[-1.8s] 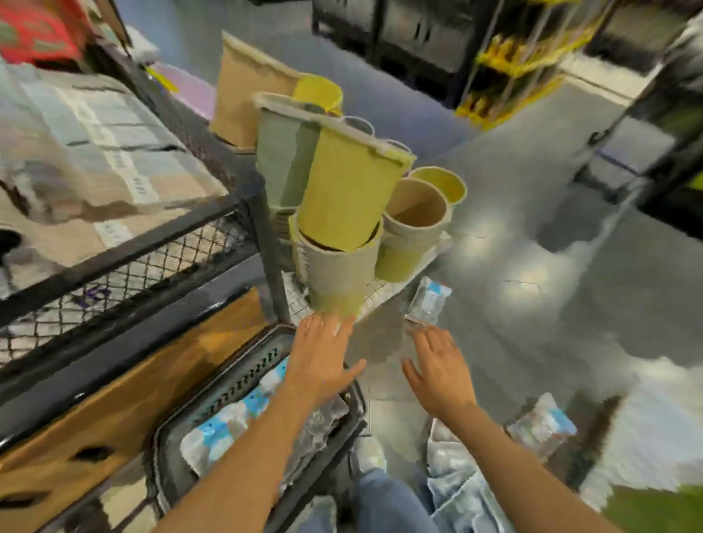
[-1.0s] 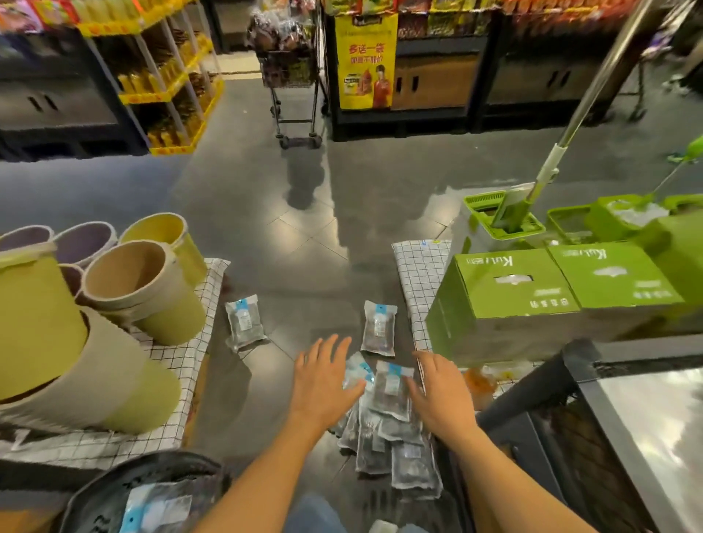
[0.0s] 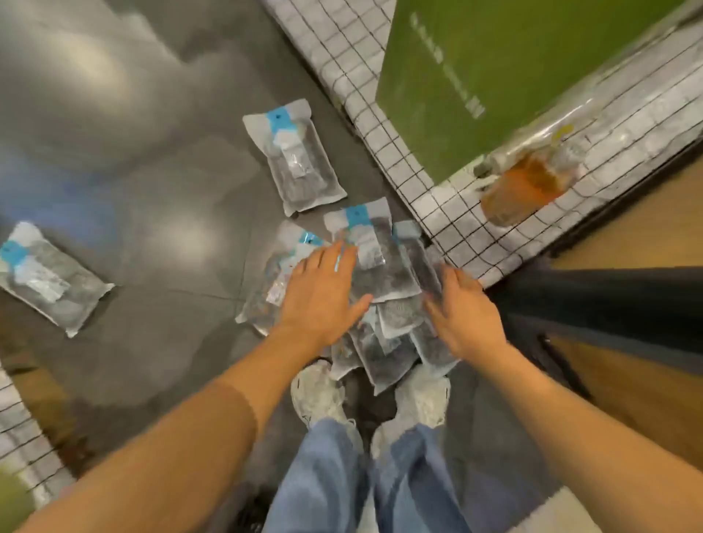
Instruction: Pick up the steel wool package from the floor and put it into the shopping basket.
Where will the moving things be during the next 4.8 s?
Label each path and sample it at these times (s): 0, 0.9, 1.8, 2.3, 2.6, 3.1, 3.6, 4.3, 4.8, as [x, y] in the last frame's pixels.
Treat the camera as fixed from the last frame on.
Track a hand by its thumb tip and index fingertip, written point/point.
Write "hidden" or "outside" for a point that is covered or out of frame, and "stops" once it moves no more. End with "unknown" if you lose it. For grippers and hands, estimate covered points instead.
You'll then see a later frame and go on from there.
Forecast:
steel wool package with blue label: [373, 251] [363, 254] [274, 206] hidden hidden hidden hidden outside outside
steel wool package with blue label: [406, 288] [406, 290] [492, 230] hidden hidden hidden hidden outside outside
left hand: [369, 289]/[352, 239] [377, 262]/[346, 254] [283, 268]/[212, 199] unknown
right hand: [423, 289]/[435, 263] [397, 314]/[426, 287] [487, 297]/[537, 219] unknown

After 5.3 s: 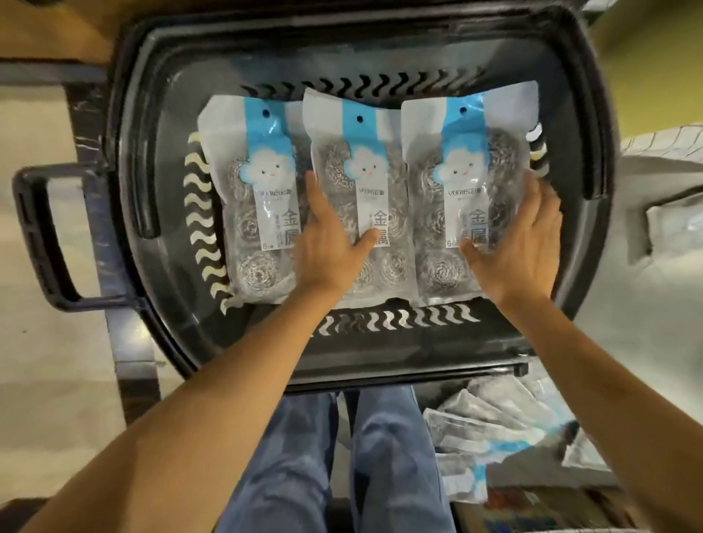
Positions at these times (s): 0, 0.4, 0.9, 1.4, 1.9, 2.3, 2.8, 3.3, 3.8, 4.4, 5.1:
steel wool package with blue label: [360, 198] [458, 520] stops
steel wool package with blue label: [467, 196] [489, 204] stops
steel wool package with blue label: [470, 453] [470, 453] [470, 453] [470, 453] [470, 453] [470, 453] [470, 453] [470, 453] [477, 442] [501, 472] outside
steel wool package with blue label: [420, 441] [420, 441] [420, 441] [420, 441] [420, 441] [420, 441] [420, 441] [420, 441] [426, 446] [440, 478] outside
left hand: [383, 225]/[311, 169] [386, 261]/[358, 194] [381, 248]/[355, 173] unknown
right hand: [459, 236]/[525, 172] [429, 213]/[451, 165] [418, 215]/[448, 163] unknown

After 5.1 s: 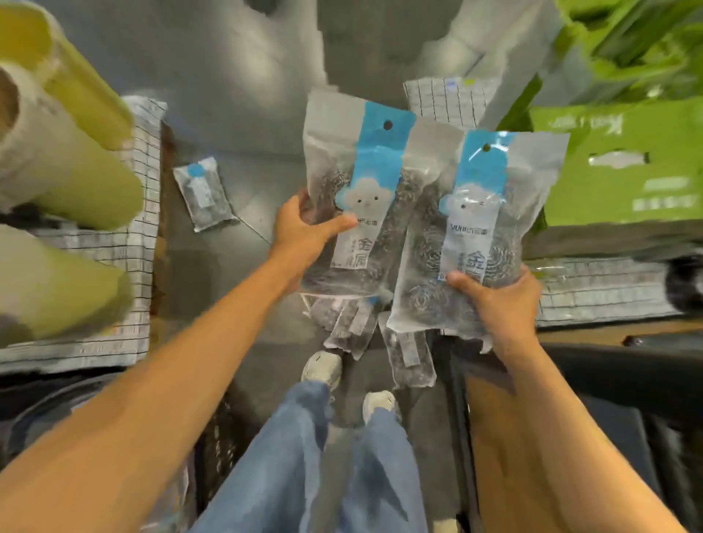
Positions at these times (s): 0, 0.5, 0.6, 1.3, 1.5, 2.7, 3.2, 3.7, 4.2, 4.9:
steel wool package with blue label: [368, 198] outside outside hidden hidden outside outside stops
steel wool package with blue label: [472, 233] [368, 98] [261, 109] outside outside [119, 495] stops
left hand: [352, 216]/[325, 193] outside outside unknown
right hand: [446, 274]/[471, 252] [357, 271]/[392, 179] [247, 320]/[277, 203] unknown

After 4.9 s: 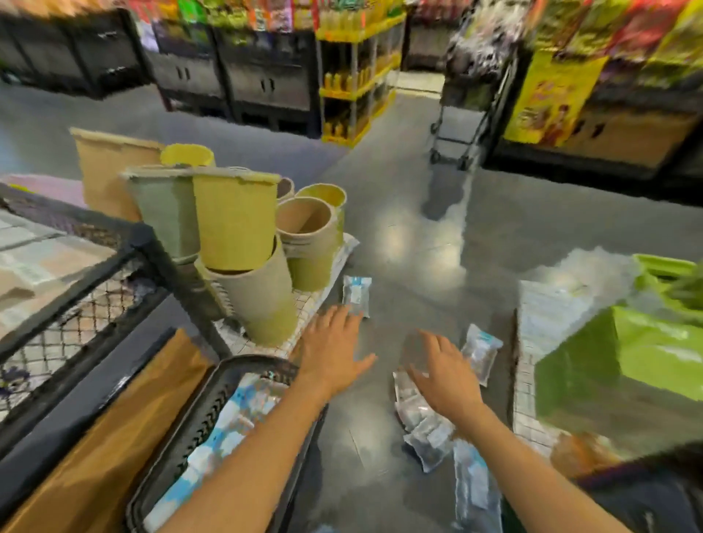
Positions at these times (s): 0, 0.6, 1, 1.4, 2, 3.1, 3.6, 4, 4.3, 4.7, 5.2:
steel wool package with blue label: [432, 437] [432, 437] [432, 437] [432, 437] [432, 437] [448, 394] [471, 287] [433, 240] [356, 286] [214, 407] [123, 458]
steel wool package with blue label: [477, 484] [477, 484] [477, 484] [477, 484] [477, 484] [490, 449] [540, 331] [505, 263] [435, 265] [312, 308] [243, 351]
left hand: [377, 348]/[360, 304] [546, 400]/[533, 352] [530, 384]/[527, 350] [480, 405]/[479, 377] [437, 442]/[439, 413] [458, 398]/[451, 389] [477, 288]/[467, 281] [454, 239]/[427, 236] [376, 293]/[358, 286] [235, 415]/[205, 423] [130, 458]/[114, 473]
right hand: [406, 364]/[419, 330] [584, 423]/[606, 400] [569, 409]/[590, 403] [507, 442]/[524, 440] [477, 485]/[503, 484] [489, 427]/[500, 438] [538, 306]/[549, 311] [514, 246]/[518, 240] [452, 254]/[454, 244] [319, 310]/[317, 295] [209, 352]/[218, 341]

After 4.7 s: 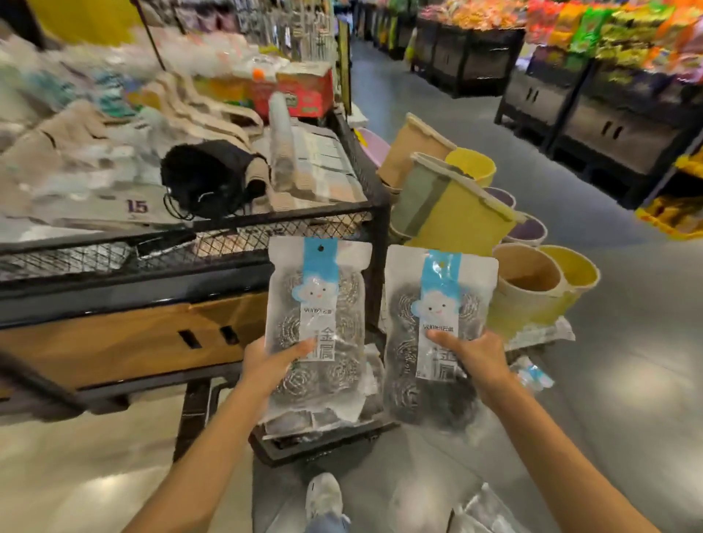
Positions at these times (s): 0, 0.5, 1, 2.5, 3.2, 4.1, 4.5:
steel wool package with blue label: [316, 327] [270, 304] [284, 359] [282, 363] [282, 363] hidden hidden
steel wool package with blue label: [437, 336] [375, 324] [374, 371] [379, 408] [379, 408] hidden hidden
left hand: [316, 340]/[302, 328] [272, 314]/[263, 314] [286, 357]/[264, 372] [304, 387]/[286, 364] [378, 324]/[379, 296] [656, 473]/[690, 440] outside
right hand: [427, 335]/[439, 325] [349, 299]/[361, 298] [352, 345]/[358, 340] [346, 380]/[348, 360] [404, 331]/[421, 313] [696, 524]/outside outside

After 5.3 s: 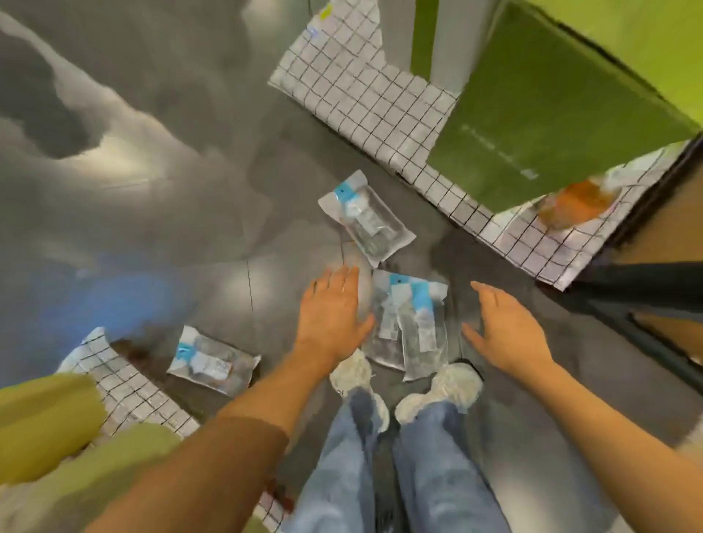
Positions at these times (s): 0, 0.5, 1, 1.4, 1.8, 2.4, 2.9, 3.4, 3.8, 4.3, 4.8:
steel wool package with blue label: [386, 319] [386, 319] [385, 313] [379, 313] [378, 293] hidden hidden hidden hidden hidden hidden
steel wool package with blue label: [421, 327] [421, 327] [423, 323] [434, 319] [479, 310] hidden hidden hidden hidden hidden hidden
left hand: [375, 307]/[354, 257] [387, 317]/[366, 293] [392, 330]/[380, 322] [381, 334]/[375, 327] [378, 313]/[364, 308] unknown
right hand: [461, 321]/[475, 283] [422, 324]/[445, 305] [420, 336]/[426, 331] [428, 331]/[437, 322] [461, 326]/[473, 314] unknown

